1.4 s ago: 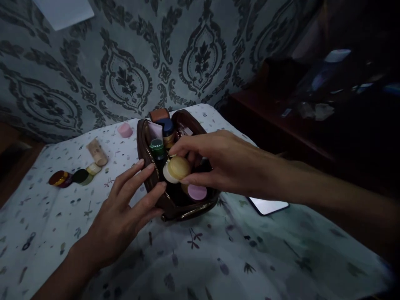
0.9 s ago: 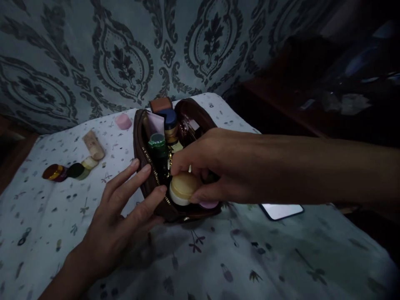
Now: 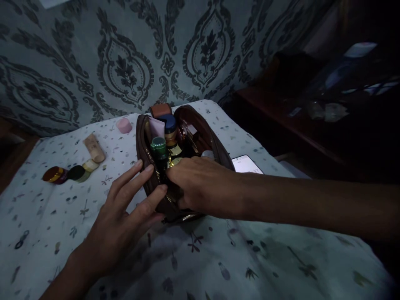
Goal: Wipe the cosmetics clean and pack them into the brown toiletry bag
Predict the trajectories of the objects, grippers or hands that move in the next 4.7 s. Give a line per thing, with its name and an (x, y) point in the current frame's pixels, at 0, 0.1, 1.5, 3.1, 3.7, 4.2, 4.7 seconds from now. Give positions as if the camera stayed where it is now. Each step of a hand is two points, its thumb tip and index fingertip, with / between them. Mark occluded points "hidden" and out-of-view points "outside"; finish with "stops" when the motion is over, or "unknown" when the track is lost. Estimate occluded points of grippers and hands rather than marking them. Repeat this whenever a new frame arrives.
left hand: (154, 205)/(164, 189) (154, 205)/(164, 189) (154, 206)/(165, 190) (154, 177)/(137, 191) (159, 180)/(145, 192) (162, 177)/(151, 186) (161, 177)/(149, 190)
right hand: (176, 199)/(174, 191) (177, 199)/(172, 189) (174, 196)/(173, 188) (179, 182)/(177, 178) (175, 174)/(169, 169) (177, 176)/(175, 176) (176, 178)/(174, 178)

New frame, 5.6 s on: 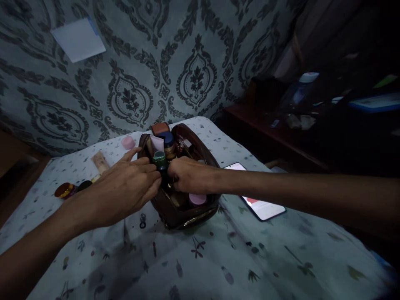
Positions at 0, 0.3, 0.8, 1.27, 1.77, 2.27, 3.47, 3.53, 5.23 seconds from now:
small pink cosmetic jar: (129, 142) (129, 142) (129, 142) (129, 142) (129, 142) (129, 142) (130, 142) (130, 141) (124, 221)
white cleaning wipe: (111, 236) (111, 236) (111, 236) (111, 236) (111, 236) (111, 236) (107, 239) (108, 238) (105, 266)
left hand: (162, 181)/(154, 194) (163, 180)/(156, 192) (149, 190)/(164, 188) (148, 187)/(167, 184) (122, 207)/(146, 187) (97, 205)/(104, 194) (133, 146)/(130, 141) (133, 146)/(130, 141) (128, 233)/(122, 207)
right hand: (177, 186)/(175, 186) (178, 178)/(175, 185) (195, 194)/(193, 205) (197, 200)/(186, 201) (197, 201)/(186, 200) (147, 281)/(128, 293) (121, 231)/(112, 231) (122, 230)/(113, 231) (124, 214)/(125, 215)

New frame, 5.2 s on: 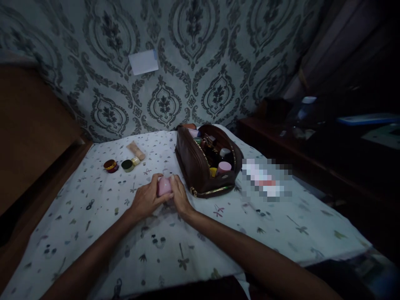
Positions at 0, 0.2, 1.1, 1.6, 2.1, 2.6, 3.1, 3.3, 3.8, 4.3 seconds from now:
left hand: (170, 192)/(163, 177) (167, 199)/(168, 175) (163, 187)/(162, 185) (166, 192)/(162, 180) (165, 190)/(161, 177) (163, 187)/(161, 180) (164, 190)/(162, 177) (166, 195)/(167, 179) (164, 192)/(163, 178) (157, 189)/(154, 172)
right hand: (172, 176)/(167, 181) (174, 173)/(169, 180) (169, 177)/(167, 180) (167, 178)/(166, 177) (168, 178)/(165, 171) (170, 175)/(166, 179) (169, 176)/(166, 180) (171, 173)/(169, 183) (167, 177)/(166, 182) (168, 179)/(166, 178)

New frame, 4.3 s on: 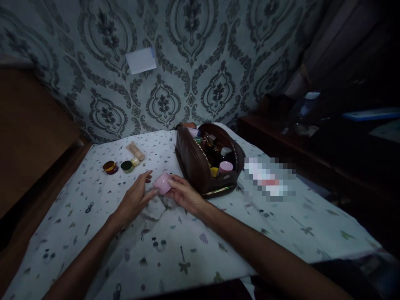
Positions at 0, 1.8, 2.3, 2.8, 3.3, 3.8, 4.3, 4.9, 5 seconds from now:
small pink cosmetic jar: (162, 184) (163, 200) (151, 205) (154, 200) (162, 187) (161, 189) (163, 191) (161, 192) (157, 196)
white cleaning wipe: (154, 209) (156, 192) (151, 185) (151, 194) (152, 205) (149, 194) (152, 190) (152, 193) (151, 188)
left hand: (157, 191)/(154, 173) (157, 188)/(155, 179) (151, 185)/(150, 177) unknown
right hand: (168, 180)/(166, 179) (153, 212)/(161, 195) (156, 215)/(148, 196) (153, 217)/(150, 187) (158, 197)/(160, 177) (160, 198)/(161, 178) (159, 201)/(162, 181) (159, 202)/(159, 186) (157, 207)/(155, 186)

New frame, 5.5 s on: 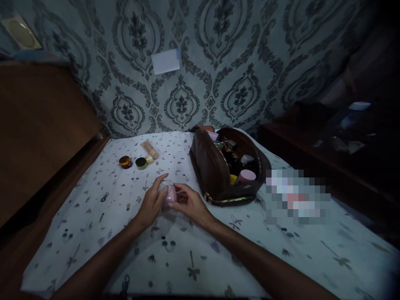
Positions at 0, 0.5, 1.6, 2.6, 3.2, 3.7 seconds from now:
small pink cosmetic jar: (171, 196) (167, 196) (193, 183) (238, 140) (226, 145) (223, 147)
white cleaning wipe: (164, 191) (154, 214) (161, 201) stops
left hand: (167, 185)/(168, 175) (165, 177)/(171, 197) (171, 187)/(167, 194) (168, 187)/(166, 191) stops
right hand: (168, 204)/(171, 186) (169, 205)/(168, 186) (200, 194)/(191, 164) (237, 146)/(239, 134) (236, 150)/(228, 143) (225, 156)/(222, 148)

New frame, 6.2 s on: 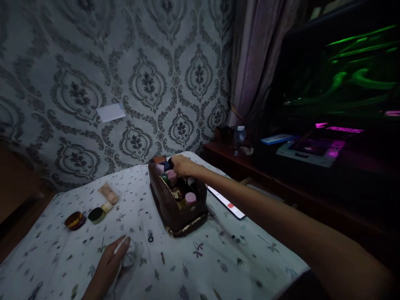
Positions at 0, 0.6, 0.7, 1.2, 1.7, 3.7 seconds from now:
white cleaning wipe: (127, 254) (126, 254) (125, 254) (119, 263) (119, 263) (119, 238)
amber jar with gold rim: (75, 221) (75, 221) (75, 221) (75, 221) (72, 220) (129, 238)
left hand: (130, 237)/(131, 244) (128, 236)/(126, 252) (127, 236)/(126, 250) (98, 228)/(103, 225) (81, 219)/(77, 214) (120, 234)/(125, 220)
right hand: (173, 171)/(171, 170) (143, 258)/(137, 249) (138, 257)/(131, 245) (134, 248)/(125, 242) (134, 253)/(125, 250) (128, 241)/(133, 227)

